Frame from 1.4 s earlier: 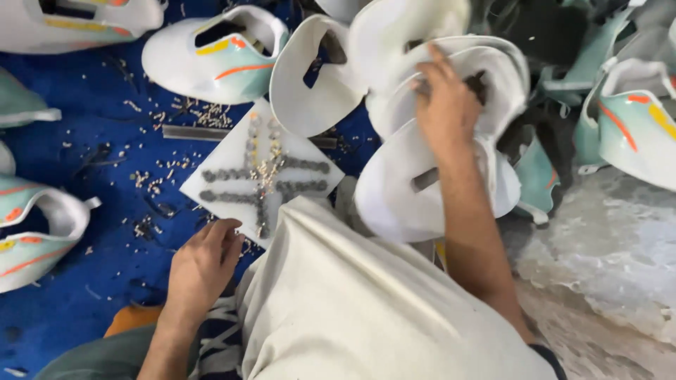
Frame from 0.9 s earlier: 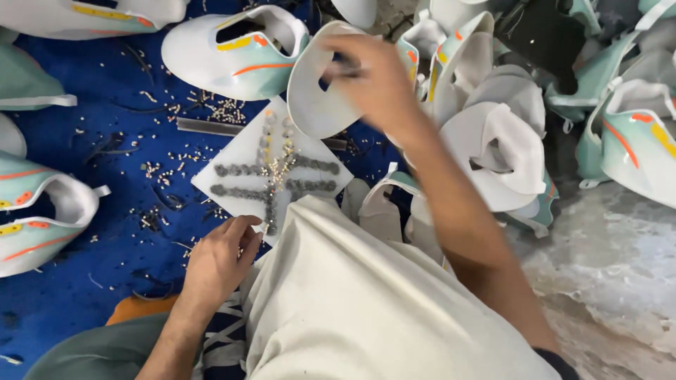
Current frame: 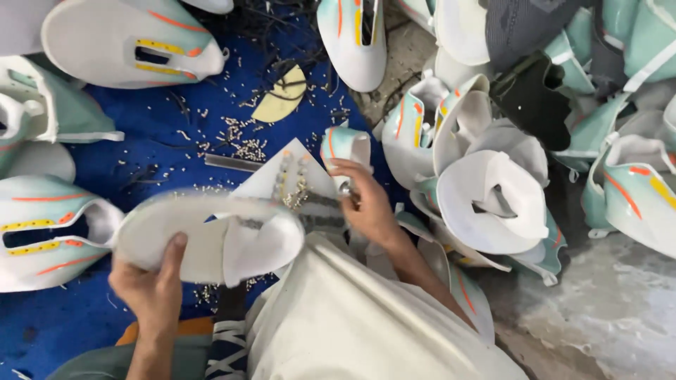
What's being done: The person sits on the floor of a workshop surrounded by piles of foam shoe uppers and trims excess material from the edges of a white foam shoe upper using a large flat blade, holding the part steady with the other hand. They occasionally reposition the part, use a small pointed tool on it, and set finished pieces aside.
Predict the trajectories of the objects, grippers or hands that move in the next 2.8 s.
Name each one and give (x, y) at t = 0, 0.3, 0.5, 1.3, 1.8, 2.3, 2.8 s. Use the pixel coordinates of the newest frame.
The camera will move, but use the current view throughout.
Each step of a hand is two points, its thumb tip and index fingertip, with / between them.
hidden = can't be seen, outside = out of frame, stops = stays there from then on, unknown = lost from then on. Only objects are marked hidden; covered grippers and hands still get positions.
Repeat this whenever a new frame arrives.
white and mint shoe upper with orange and yellow stripes: (346, 156) (401, 169) (585, 110) (497, 140) stops
white foam shoe upper with orange and yellow stripes: (209, 237) (230, 236) (229, 231) (272, 146) (272, 191) (273, 181) (273, 181)
small pointed metal tool: (346, 190) (481, 196) (624, 203) hidden hidden (340, 182) (339, 168)
left hand: (182, 241)/(168, 234) (201, 239)/(195, 232) (203, 240)/(198, 237) (237, 149)/(244, 131) (250, 252)/(272, 225) (206, 182)/(176, 158) (216, 172)/(209, 164)
right hand: (339, 205)/(332, 178) (451, 175)/(473, 159) (585, 191)/(628, 189) (308, 156)/(304, 127) (311, 228)/(299, 205) (337, 186)/(333, 175) (347, 173)/(340, 164)

